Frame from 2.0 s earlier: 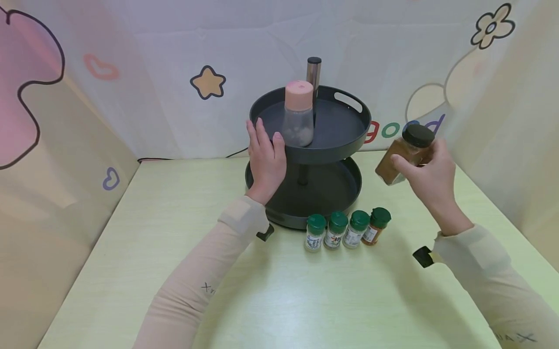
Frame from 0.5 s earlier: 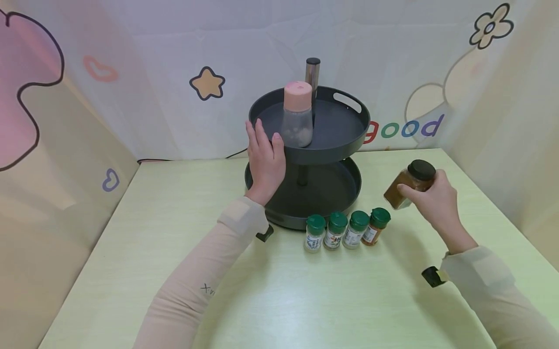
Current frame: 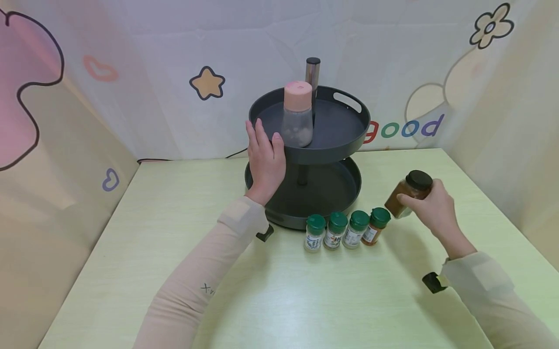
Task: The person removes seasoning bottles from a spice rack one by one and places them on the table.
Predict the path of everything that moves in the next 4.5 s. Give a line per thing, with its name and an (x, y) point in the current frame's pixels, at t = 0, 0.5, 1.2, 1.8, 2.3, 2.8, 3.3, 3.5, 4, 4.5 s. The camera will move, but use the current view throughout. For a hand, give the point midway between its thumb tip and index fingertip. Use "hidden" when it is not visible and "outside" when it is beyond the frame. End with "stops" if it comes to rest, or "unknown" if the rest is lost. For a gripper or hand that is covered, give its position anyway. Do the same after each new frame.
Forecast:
brown spice jar with black lid: (408, 194) (405, 202) (400, 213) (396, 218) (396, 219) stops
right hand: (404, 190) (400, 198) (394, 209) (390, 213) (389, 215) (390, 213) (396, 203) (396, 200) (395, 190) (394, 180)

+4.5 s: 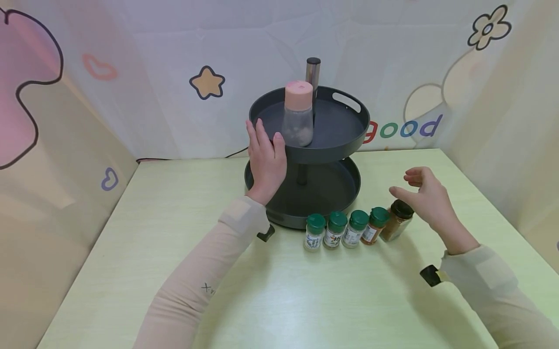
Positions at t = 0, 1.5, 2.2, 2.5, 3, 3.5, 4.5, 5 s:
right hand: (393, 179) (375, 151) (350, 133) (342, 125) (328, 118) (315, 115) (293, 115) (292, 117)

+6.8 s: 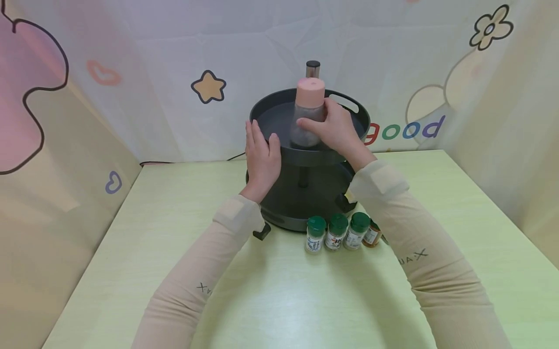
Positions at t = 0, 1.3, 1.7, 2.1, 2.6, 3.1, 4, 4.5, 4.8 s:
translucent bottle with pink cap: (308, 112) (319, 102) (323, 99) (326, 95) (339, 90) (356, 87) (379, 98) (391, 110) (397, 117)
right hand: (308, 117) (318, 106) (322, 102) (324, 99) (336, 93) (351, 91) (371, 101) (382, 112) (387, 119)

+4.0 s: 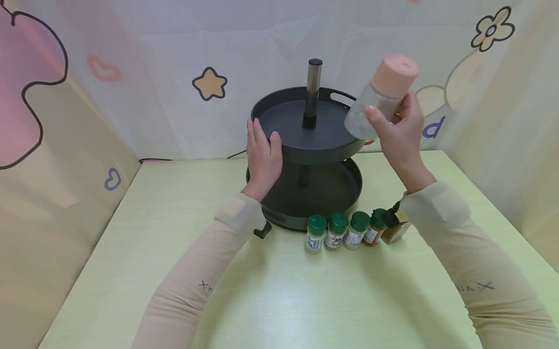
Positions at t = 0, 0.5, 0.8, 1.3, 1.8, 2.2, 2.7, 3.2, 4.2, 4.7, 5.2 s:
translucent bottle with pink cap: (381, 98) (393, 110) (398, 117) (408, 129) (415, 143) (424, 152) (433, 161) (438, 172) (435, 199) (431, 206) (429, 212)
right hand: (373, 101) (383, 112) (389, 119) (396, 129) (405, 140) (415, 148) (424, 156) (428, 168) (423, 196) (420, 203) (419, 208)

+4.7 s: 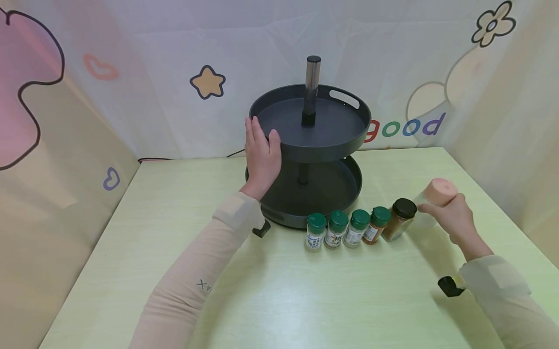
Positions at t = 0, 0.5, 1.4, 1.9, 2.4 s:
translucent bottle with pink cap: (431, 204) (429, 210) (427, 215) (428, 215) hidden

